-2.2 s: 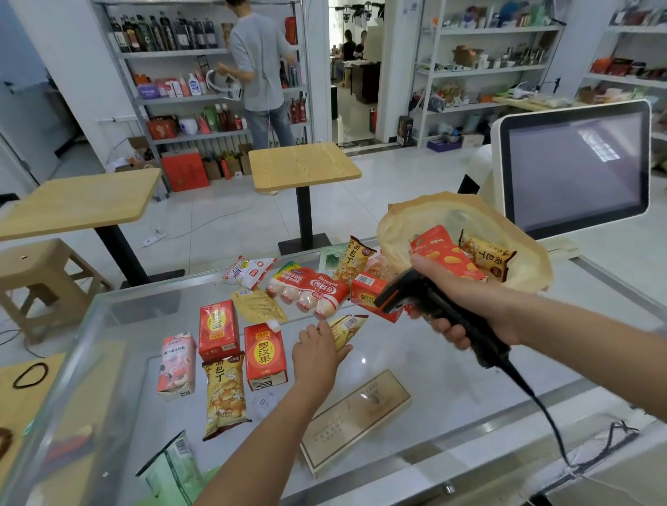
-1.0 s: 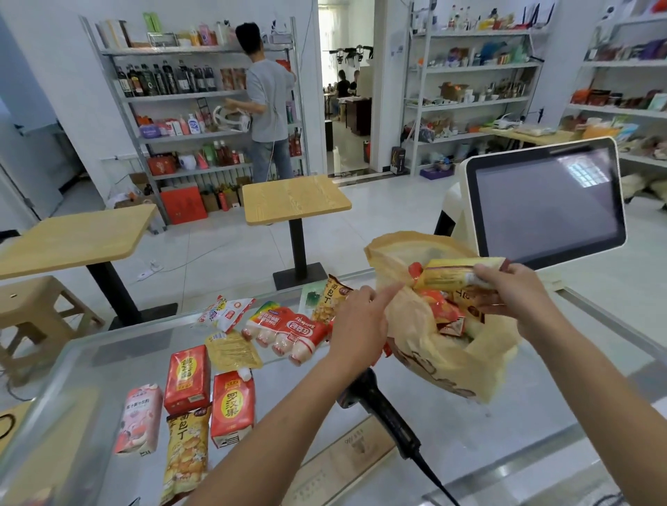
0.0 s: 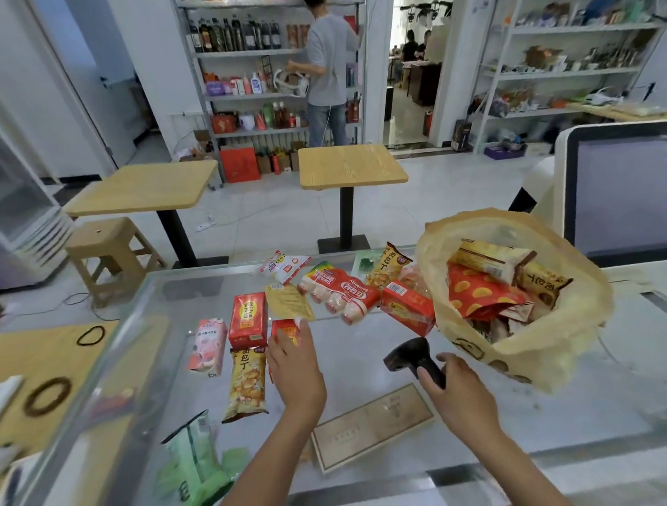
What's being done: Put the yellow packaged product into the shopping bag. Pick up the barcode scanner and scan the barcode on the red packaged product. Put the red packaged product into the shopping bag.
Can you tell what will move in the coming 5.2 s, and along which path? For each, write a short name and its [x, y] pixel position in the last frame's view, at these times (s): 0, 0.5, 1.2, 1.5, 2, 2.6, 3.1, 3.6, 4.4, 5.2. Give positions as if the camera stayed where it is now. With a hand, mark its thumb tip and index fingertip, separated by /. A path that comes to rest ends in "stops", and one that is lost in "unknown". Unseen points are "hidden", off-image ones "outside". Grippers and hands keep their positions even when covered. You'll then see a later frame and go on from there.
black barcode scanner: [426, 368] [428, 382] [441, 317] [445, 328] [460, 341] [428, 387] [437, 389] [437, 389] [430, 383] [430, 384]
red drink carton: [285, 336] [326, 361] [376, 344] [381, 344] [381, 347] [357, 331] [470, 255] [480, 265] [442, 271] [442, 271]
yellow snack packet: [247, 382] [247, 382] [247, 382] [247, 382] [247, 382] [247, 382] [247, 382] [247, 382] [247, 382] [347, 374]
left hand: [302, 358]/[300, 316] [328, 355]/[314, 334] [375, 371]/[370, 341] [382, 369]/[375, 337] [383, 368]/[374, 338] [361, 353]/[348, 323] [464, 281]/[423, 220] [432, 274]/[421, 241] [335, 356]/[326, 333] [302, 374]/[331, 354]
right hand: [420, 368]/[436, 361] [396, 371]/[404, 382] [405, 253]/[405, 322] [396, 266]/[411, 334] [411, 275]/[424, 342] [408, 340]/[421, 389] [497, 219]/[487, 235] [494, 229]/[496, 225] [432, 376]/[434, 370] [403, 379]/[407, 378]

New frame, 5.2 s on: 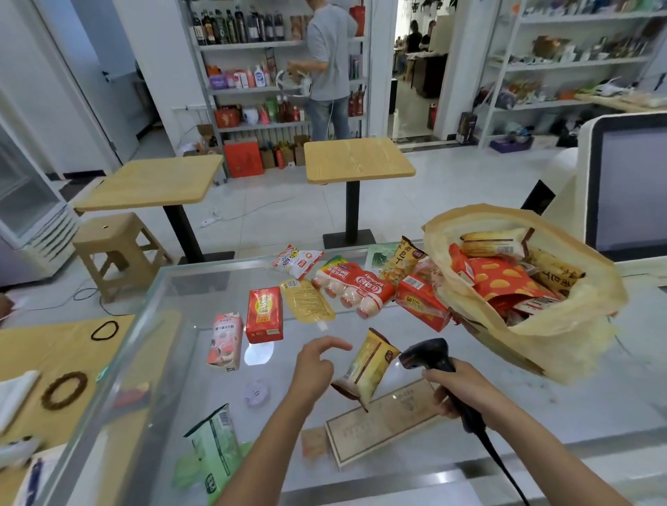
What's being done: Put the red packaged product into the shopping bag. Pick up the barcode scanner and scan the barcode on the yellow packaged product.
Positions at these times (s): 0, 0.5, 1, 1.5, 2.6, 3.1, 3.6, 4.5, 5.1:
black barcode scanner: [448, 378] [450, 380] [454, 379] [457, 359] [572, 352] [584, 346] [599, 339] [555, 333] [504, 331]
yellow snack packet: [366, 367] [377, 370] [381, 368] [377, 350] [376, 348] [376, 348] [367, 335] [367, 326] [367, 328]
left hand: [320, 367]/[350, 347] [369, 358]/[362, 349] [386, 388]/[362, 357] [387, 363]/[357, 342] [384, 361]/[358, 337] [384, 361]/[357, 340] [377, 347]/[352, 327] [376, 338]/[351, 312] [376, 340]/[352, 314]
right hand: [421, 372]/[426, 371] [421, 367]/[427, 376] [423, 367]/[430, 377] [434, 306]/[432, 358] [525, 267]/[519, 358] unknown

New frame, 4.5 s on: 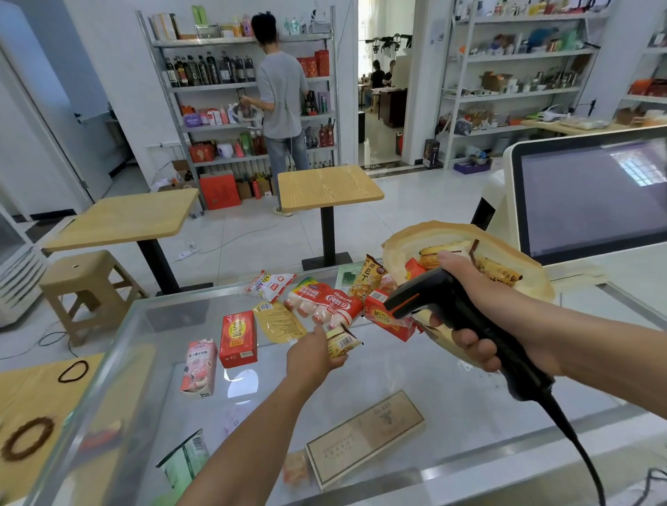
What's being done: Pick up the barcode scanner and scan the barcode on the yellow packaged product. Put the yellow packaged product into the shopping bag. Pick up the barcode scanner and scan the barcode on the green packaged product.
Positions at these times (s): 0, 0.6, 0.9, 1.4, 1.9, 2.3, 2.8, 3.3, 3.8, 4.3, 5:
black barcode scanner: [471, 320] [443, 327] [412, 370] [408, 382] [408, 382] [408, 382] [407, 375] [362, 391] [374, 385] [397, 369] [398, 367]
yellow snack packet: [339, 341] [339, 344] [341, 344] [370, 307] [461, 255] [454, 262] stops
green snack packet: [185, 464] [185, 464] [185, 464] [185, 464] [185, 464] [185, 464] [185, 464] [202, 497] [277, 397] [303, 378] [291, 340]
left hand: [346, 351]/[321, 329] [346, 353]/[322, 331] [349, 352]/[326, 336] [381, 319]/[357, 300] [413, 264]/[380, 242] [391, 277]/[381, 262] [306, 358]/[307, 340] [201, 423]/[203, 438] [264, 374]/[256, 364] [331, 382]/[305, 387] [313, 340]/[298, 309]
right hand: [429, 254]/[428, 327] [410, 271]/[412, 332] [387, 323]/[395, 367] [384, 297]/[405, 315] [476, 245]/[477, 251] [472, 263]/[487, 253] [391, 378]/[399, 372] [338, 395]/[349, 398] [351, 388]/[360, 392] [377, 370]/[386, 378] [380, 367]/[385, 371]

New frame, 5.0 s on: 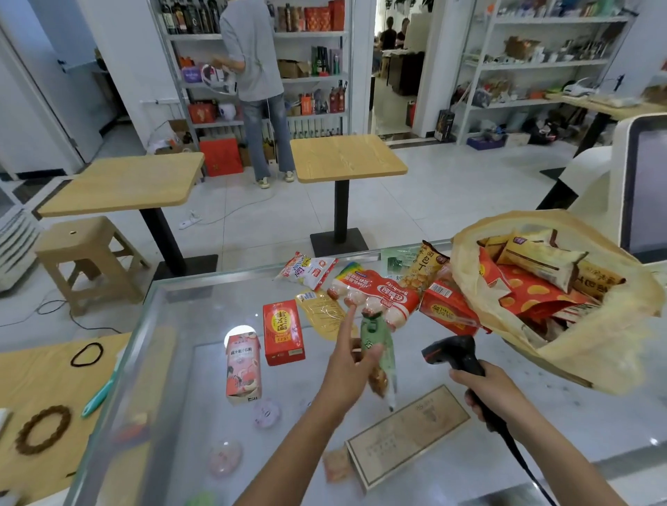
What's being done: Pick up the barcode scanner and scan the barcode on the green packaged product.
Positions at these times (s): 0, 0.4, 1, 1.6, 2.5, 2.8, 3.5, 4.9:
black barcode scanner: [474, 376] [476, 374] [487, 362] [541, 377] [601, 409] [615, 412] [650, 422] [633, 437]
green snack packet: [378, 353] [371, 376] [399, 368] [410, 358] [411, 361] [411, 361] [412, 360] [417, 371]
left hand: [382, 344]/[361, 306] [329, 382]/[343, 356] [403, 382]/[376, 351] [413, 367]/[386, 339] [412, 369]/[384, 334] [412, 368]/[385, 334] [412, 369]/[384, 333] [414, 380]/[385, 347]
right hand: [453, 374]/[456, 378] [446, 371]/[453, 376] [475, 306]/[457, 361] [516, 305]/[499, 372] [577, 326]/[542, 404] [590, 325]/[555, 407] [630, 323]/[572, 411] [612, 349]/[580, 426]

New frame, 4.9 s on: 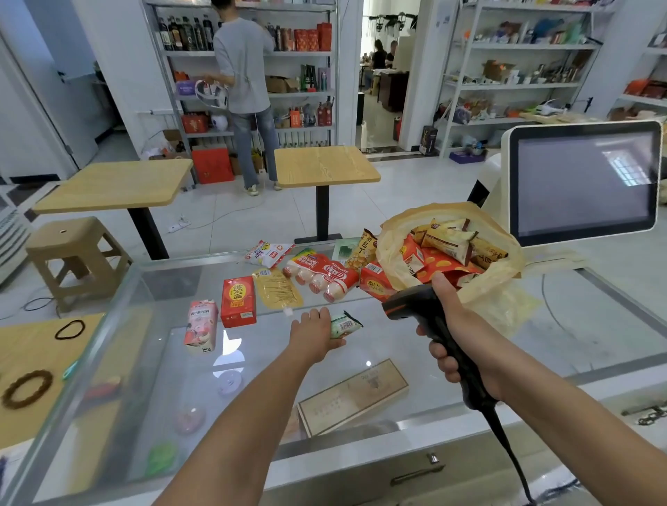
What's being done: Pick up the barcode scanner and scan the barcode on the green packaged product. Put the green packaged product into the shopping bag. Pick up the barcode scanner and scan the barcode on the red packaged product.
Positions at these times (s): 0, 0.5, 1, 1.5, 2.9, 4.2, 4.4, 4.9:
black barcode scanner: [445, 336] [395, 343] [394, 344] [394, 344] [395, 346] [398, 291] [402, 281] [382, 330]
green snack packet: [342, 327] [338, 325] [385, 274] [429, 241] [435, 245] stops
red drink carton: [239, 300] [239, 300] [239, 300] [239, 300] [262, 315] [322, 329] stops
left hand: [344, 338]/[324, 314] [344, 334]/[324, 317] [388, 288]/[376, 261] [391, 243]/[381, 223] [276, 346]/[258, 328] [321, 346]/[312, 318] stops
right hand: [428, 274]/[418, 335] [384, 296]/[382, 338] [382, 254]/[391, 250] [423, 246]/[453, 246] [370, 340]/[375, 347] [372, 249]/[373, 304] [373, 238]/[376, 294] [367, 292]/[371, 328]

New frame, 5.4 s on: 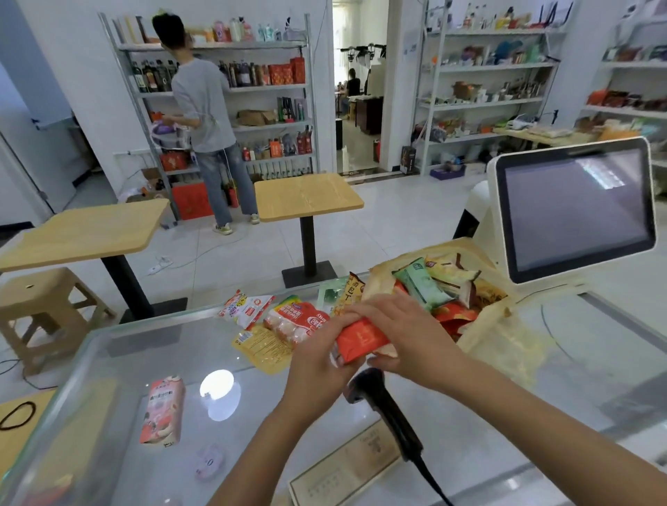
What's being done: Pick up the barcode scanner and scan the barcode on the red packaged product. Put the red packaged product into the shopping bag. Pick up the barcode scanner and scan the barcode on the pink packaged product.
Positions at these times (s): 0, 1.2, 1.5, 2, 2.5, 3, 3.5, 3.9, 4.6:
black barcode scanner: [389, 411] [389, 411] [389, 411] [383, 401] [313, 428] [315, 424] [356, 418] [374, 409] [369, 399]
red drink carton: [362, 339] [414, 327] [419, 358] [422, 363] stops
pink drink carton: [163, 411] [163, 411] [163, 411] [163, 411] [164, 404] [235, 416] [237, 418] [283, 430] [298, 403]
left hand: [370, 357]/[365, 315] [351, 321]/[352, 334] [330, 358]/[344, 362] [290, 415]/[298, 406] [201, 415]/[172, 394] [226, 428]/[223, 413] [240, 431]/[220, 411] [233, 408]/[235, 428] [288, 426]/[275, 389]
right hand: [363, 365]/[354, 308] [412, 343]/[408, 309] [414, 359]/[413, 330] [379, 429]/[385, 386] [289, 434]/[298, 435] [289, 430]/[301, 437] [329, 421]/[338, 429] [345, 406]/[354, 416] [344, 367]/[348, 405]

